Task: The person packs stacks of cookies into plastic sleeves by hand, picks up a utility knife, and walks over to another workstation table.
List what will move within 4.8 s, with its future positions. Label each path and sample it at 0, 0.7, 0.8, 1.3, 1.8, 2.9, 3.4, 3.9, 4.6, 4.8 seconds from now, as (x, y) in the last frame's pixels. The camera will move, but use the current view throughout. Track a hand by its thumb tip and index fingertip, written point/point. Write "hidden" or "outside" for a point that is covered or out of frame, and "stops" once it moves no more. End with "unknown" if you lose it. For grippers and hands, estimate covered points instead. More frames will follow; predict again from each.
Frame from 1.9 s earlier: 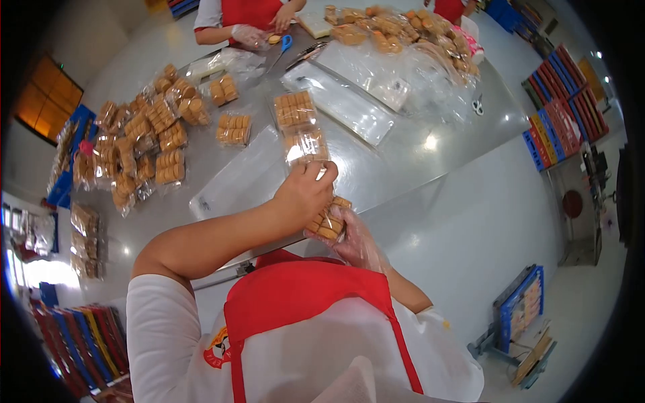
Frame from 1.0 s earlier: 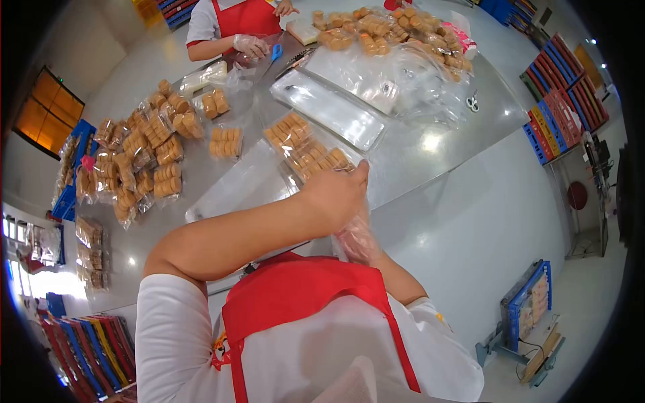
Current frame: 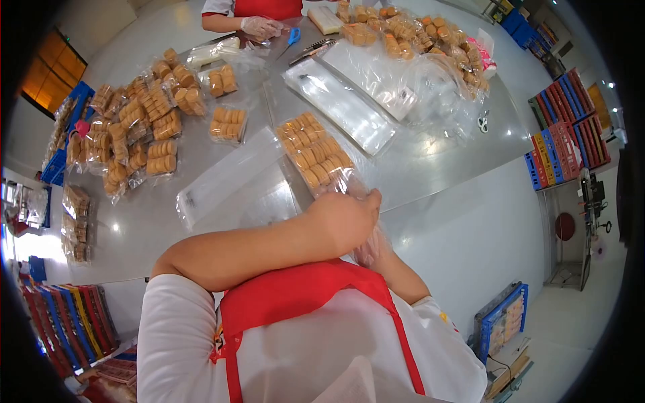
clear plastic sleeve filled with cookies: (316, 156) (270, 153) (248, 157) (190, 129) (236, 127) (242, 185) (188, 267) (121, 281) (59, 274) (68, 288)
small wrapped pack of cookies: (326, 166) (257, 141) (228, 149) (152, 121) (220, 126) hidden hidden hidden hidden hidden
left hand: (351, 230)/(364, 201) (191, 123)/(232, 94) (194, 142)/(259, 117) (146, 167)/(181, 113) (221, 182)/(172, 112) (243, 223)/(220, 185) (157, 237)/(191, 233) (107, 300)/(105, 280) (59, 288)/(56, 286) (69, 298)/(67, 298)
right hand: (349, 178)/(332, 173) (184, 50)/(206, 53) (151, 37)/(172, 41) (198, 216)/(211, 95) (231, 189)/(239, 105) (230, 229)/(249, 156) (215, 272)/(165, 274) (169, 264)/(160, 248) (164, 245)/(165, 242) (162, 247)/(160, 244)

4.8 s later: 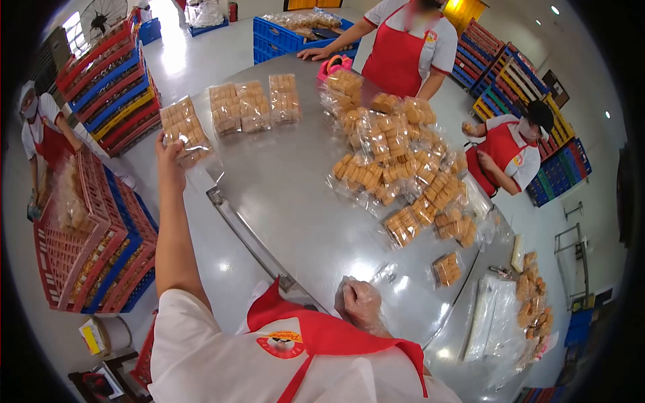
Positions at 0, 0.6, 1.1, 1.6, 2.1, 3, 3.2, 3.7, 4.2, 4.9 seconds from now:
clear plastic sleeve filled with cookies: (186, 132) (213, 110) (211, 112) (217, 114) stops
clear plastic sleeve: (408, 294) (408, 294) (408, 294) (408, 294) (408, 294) (408, 294) (408, 294) (440, 323) (438, 334) (445, 356)
left hand: (178, 144)/(169, 130) (198, 113)/(195, 103) (192, 114)/(189, 106) (351, 285)/(358, 275) (416, 335)/(431, 316) (428, 317)/(439, 307) (428, 316)/(436, 308) (461, 341)/(461, 335) (469, 311)/(456, 324) (474, 346)/(464, 353)
right hand: (347, 288)/(347, 284) (345, 274)/(349, 273) (353, 274)/(353, 278) (419, 352)/(408, 357) (469, 342)/(462, 348) (468, 340)/(460, 345) (466, 340)/(460, 345) (489, 340)/(492, 334) (459, 335)/(457, 336) (481, 347)/(481, 346)

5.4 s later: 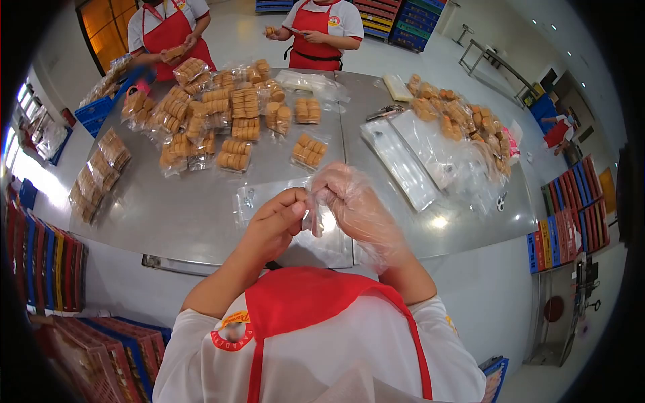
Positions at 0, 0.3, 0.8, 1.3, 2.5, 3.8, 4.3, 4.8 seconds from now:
clear plastic sleeve: (314, 226) (312, 237) (318, 235) (337, 233) (342, 229) (332, 209) (346, 230) (339, 233)
left hand: (298, 203)/(311, 211) (313, 227)/(313, 227) (313, 221)/(319, 222) (323, 223)/(335, 221) (323, 223)/(353, 192) (290, 165)/(292, 166) (297, 187)/(301, 196) (279, 200)/(279, 189)
right hand: (324, 190)/(317, 198) (313, 209)/(309, 191) (334, 230)/(334, 213) (363, 217)/(363, 223) (343, 227)/(331, 212) (306, 229)/(310, 168) (313, 244)/(306, 196) (303, 238)/(298, 197)

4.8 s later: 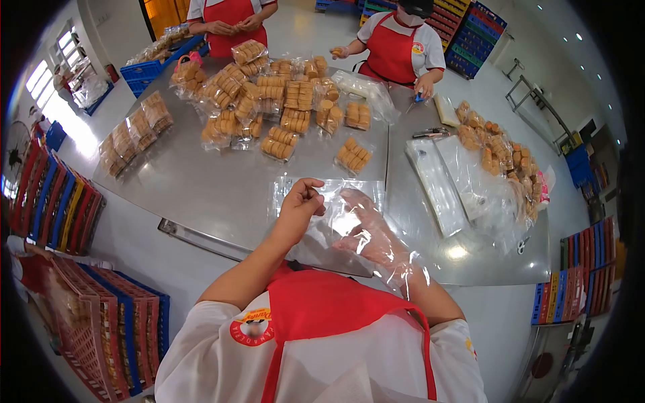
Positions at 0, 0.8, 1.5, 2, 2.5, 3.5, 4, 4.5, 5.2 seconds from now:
clear plastic sleeve: (371, 242) (389, 198) (387, 201) (385, 188) (343, 170) (329, 162) stops
small wrapped pack of cookies: (279, 143) (279, 143) (277, 146) (287, 149) (277, 165) (302, 241) (304, 255) (301, 252) (309, 239)
left hand: (320, 197)/(322, 186) (271, 168)/(267, 151) (267, 165)/(267, 160) (271, 164)/(271, 161) (264, 162)/(263, 157) (283, 231)/(286, 225) (292, 232)/(294, 229) (279, 225)/(282, 226) (283, 227)/(283, 224)
right hand: (336, 239)/(341, 198) (374, 223)/(374, 214) (370, 226)/(370, 224) (369, 215)/(372, 209) (359, 181)/(357, 179) (307, 252)/(312, 201) (303, 229)/(302, 228) (304, 221)/(297, 226) (321, 215)/(310, 218)

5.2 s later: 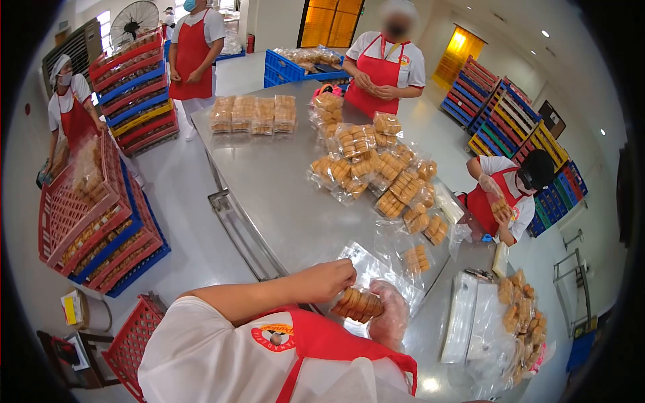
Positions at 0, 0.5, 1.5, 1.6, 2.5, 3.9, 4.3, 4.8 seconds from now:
small wrapped pack of cookies: (357, 304) (349, 307) (351, 310) (351, 310) (338, 312) (333, 316) (341, 320) (362, 330)
left hand: (348, 284)/(350, 282) (352, 280)/(354, 282) (358, 285)/(357, 287) (360, 287)/(359, 287) (349, 285)/(350, 286) (328, 307)/(340, 301) (338, 308)/(348, 306) (359, 315)/(364, 317)
right hand: (387, 293)/(374, 290) (376, 286)/(367, 282) (371, 291)/(369, 289) (373, 291)/(370, 289) (358, 286)/(351, 286) (354, 315)/(348, 306) (369, 318)/(359, 314) (365, 339)/(375, 322)

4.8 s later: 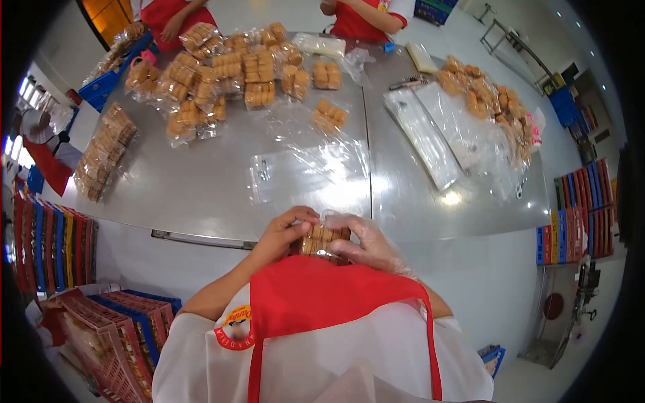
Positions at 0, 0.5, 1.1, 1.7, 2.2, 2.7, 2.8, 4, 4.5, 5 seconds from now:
clear plastic sleeve: (312, 139) (312, 139) (319, 134) (333, 129) (321, 108) (357, 138) (356, 133) (301, 142) (300, 166) (299, 173)
small wrapped pack of cookies: (324, 241) (371, 224) (410, 194) (384, 181) (358, 135) (337, 102) (345, 99) (272, 154) stops
left hand: (308, 227)/(316, 225) (360, 179)/(356, 168) (336, 155)/(340, 145) (359, 167)/(393, 129) (379, 185)/(396, 155) (390, 255)/(419, 228) (387, 271)/(421, 245) (218, 112)/(261, 84) (298, 198)/(307, 192) (307, 210)/(310, 210)
right hand: (331, 252)/(328, 222) (381, 222)/(378, 190) (427, 198)/(420, 168) (365, 199)/(380, 152) (381, 140)/(365, 126) (343, 102)/(345, 76) (337, 105)/(351, 75) (267, 171)/(246, 136) (277, 163)/(260, 146) (274, 163)/(258, 146)

